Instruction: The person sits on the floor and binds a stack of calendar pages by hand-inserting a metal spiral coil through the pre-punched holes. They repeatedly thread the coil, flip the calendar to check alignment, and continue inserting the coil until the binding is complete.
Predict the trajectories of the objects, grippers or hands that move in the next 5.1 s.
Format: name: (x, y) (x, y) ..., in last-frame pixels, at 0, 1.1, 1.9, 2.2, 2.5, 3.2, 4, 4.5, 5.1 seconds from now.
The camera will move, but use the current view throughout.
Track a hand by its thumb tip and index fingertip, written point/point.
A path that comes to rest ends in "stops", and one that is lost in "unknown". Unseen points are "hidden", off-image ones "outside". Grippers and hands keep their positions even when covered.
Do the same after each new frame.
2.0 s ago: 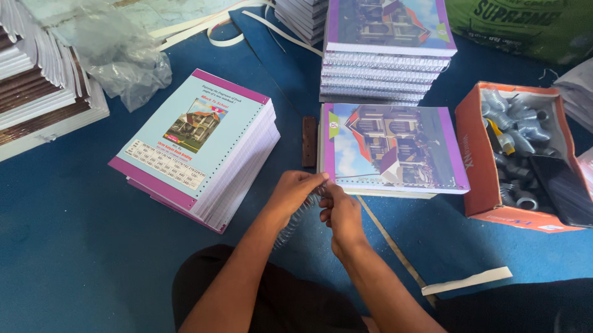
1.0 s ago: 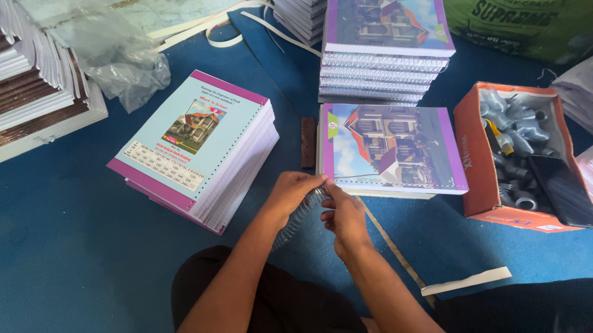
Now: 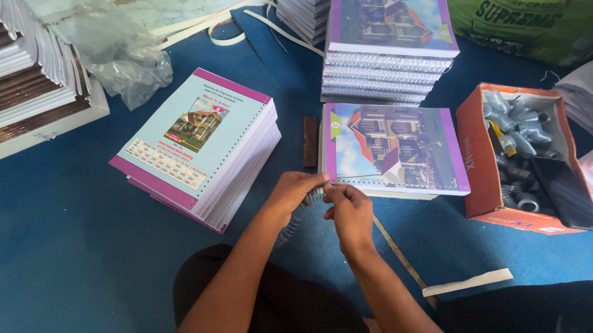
metal spiral coil: (296, 217) (298, 216) (297, 216) (295, 218) (294, 216) (294, 217) (296, 216) (309, 220) (309, 220)
left hand: (324, 176)/(325, 188) (325, 176)/(323, 189) (323, 175)/(324, 188) (323, 174)/(323, 188) (323, 176)/(323, 188) (323, 173)/(323, 186) (324, 174)/(323, 183) (325, 171)/(317, 176) (331, 165)/(329, 165)
right hand: (328, 186)/(324, 195) (327, 190)/(319, 192) (330, 189)/(325, 191) (325, 185)/(321, 190) (328, 187)/(323, 193) (328, 186)/(323, 191) (325, 210)/(331, 196) (448, 175)/(451, 166) (457, 157)/(450, 171)

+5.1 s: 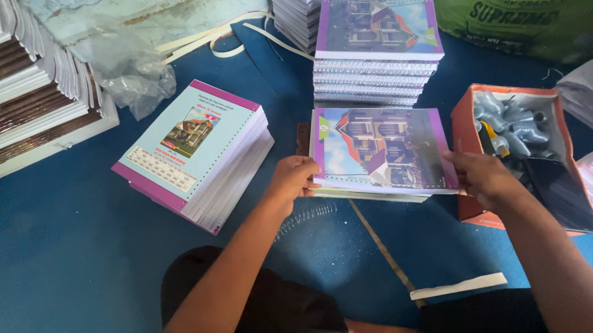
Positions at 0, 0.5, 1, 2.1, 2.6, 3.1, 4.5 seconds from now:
purple punched notebook with house cover: (384, 150) (389, 144) (391, 120) (406, 122) (400, 122) (399, 121) (395, 120)
left hand: (318, 165)/(319, 165) (329, 143)/(328, 152) (332, 133)/(331, 124) (339, 131)/(325, 110) (335, 135)/(317, 104) (335, 132)/(319, 105) (331, 122)/(327, 111)
right hand: (449, 153)/(445, 167) (443, 147)/(439, 153) (445, 139)/(444, 127) (452, 131)/(457, 112) (452, 136)/(456, 110) (450, 138)/(454, 114) (449, 125)/(449, 110)

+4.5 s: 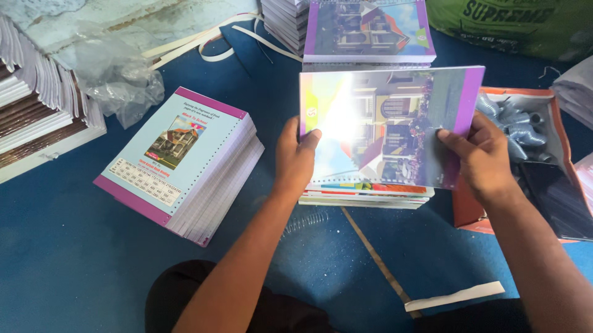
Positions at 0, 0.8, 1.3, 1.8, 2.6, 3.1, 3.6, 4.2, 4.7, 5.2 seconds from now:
purple punched notebook with house cover: (386, 128) (382, 155) (380, 158) (378, 158) (374, 163) stops
metal spiral coil: (296, 226) (296, 226) (296, 226) (296, 226) (301, 241) (247, 259) (234, 260) (233, 246) (234, 242) (228, 252)
left hand: (318, 132)/(314, 120) (325, 150)/(325, 150) (322, 153)/(310, 150) (307, 143)/(286, 131) (311, 241)/(306, 223) (290, 242)/(291, 221) (292, 235)/(295, 221) (299, 221)/(297, 205) (298, 217)/(297, 207) (299, 212)/(301, 208)
right hand: (443, 133)/(443, 117) (431, 148)/(427, 142) (426, 152)/(450, 129) (446, 132)/(460, 128) (456, 168)/(452, 163) (384, 208)/(380, 201) (311, 232)/(308, 225) (317, 215)/(312, 215) (315, 213)/(310, 215) (311, 211)/(304, 214)

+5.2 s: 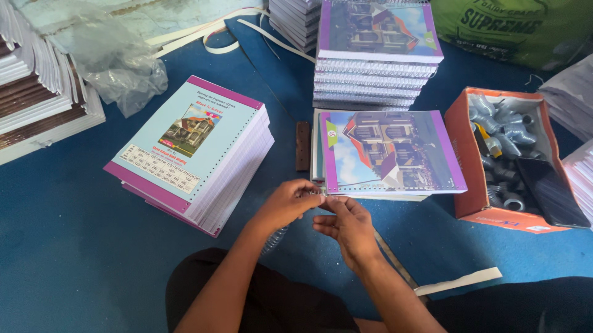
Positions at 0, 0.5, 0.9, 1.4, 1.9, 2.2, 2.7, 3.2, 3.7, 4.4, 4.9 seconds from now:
metal spiral coil: (285, 225) (292, 223) (292, 225) (292, 224) (292, 223) (291, 221) (290, 222) (293, 224) (292, 214) (290, 211) (289, 208)
left hand: (322, 199)/(320, 197) (315, 192)/(325, 192) (313, 190)/(326, 190) (317, 186)/(327, 192) (318, 183)/(327, 190) (321, 185)/(329, 193) (324, 194)/(328, 195) (322, 189)/(329, 194) (329, 178)/(331, 189) (322, 198)/(319, 189) (316, 178)/(312, 188)
right hand: (333, 198)/(324, 201) (335, 195)/(327, 200) (335, 195)/(328, 201) (335, 193)/(328, 200) (334, 191)/(330, 196) (335, 189)/(324, 195) (336, 188)/(321, 198) (333, 187)/(322, 198) (334, 186)/(324, 198) (336, 178)/(325, 204) (327, 196)/(331, 194)

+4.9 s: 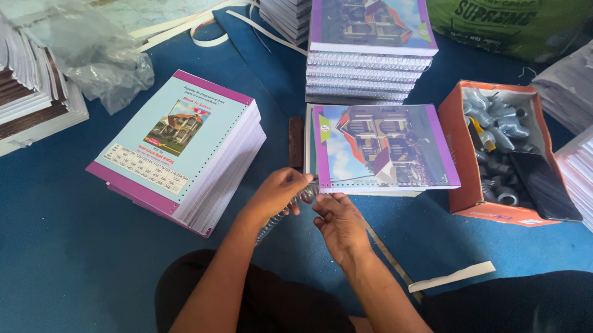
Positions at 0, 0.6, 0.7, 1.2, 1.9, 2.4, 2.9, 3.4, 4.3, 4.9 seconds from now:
left hand: (310, 177)/(305, 187) (309, 192)/(307, 190) (309, 190)/(307, 190) (313, 197)/(312, 190) (313, 199)/(311, 191) (315, 201)/(313, 190) (319, 175)/(320, 190) (318, 175)/(318, 187) (311, 178)/(308, 188) (312, 188)/(308, 180)
right hand: (321, 195)/(325, 193) (334, 187)/(324, 194) (334, 187)/(322, 194) (334, 185)/(319, 195) (330, 184)/(316, 193) (331, 181)/(317, 194) (340, 180)/(321, 193) (338, 181)/(322, 189) (322, 185)/(312, 191) (323, 177)/(311, 196)

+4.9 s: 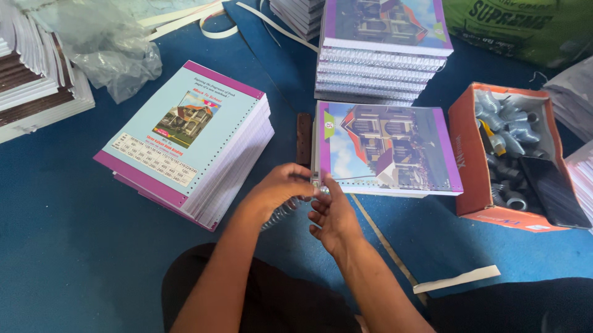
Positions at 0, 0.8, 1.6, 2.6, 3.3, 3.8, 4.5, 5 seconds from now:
left hand: (319, 186)/(314, 178) (308, 181)/(309, 183) (311, 198)/(314, 184) (316, 196)/(314, 190) (320, 191)/(316, 186) (321, 173)/(327, 185) (319, 170)/(325, 185) (323, 175)/(327, 188)

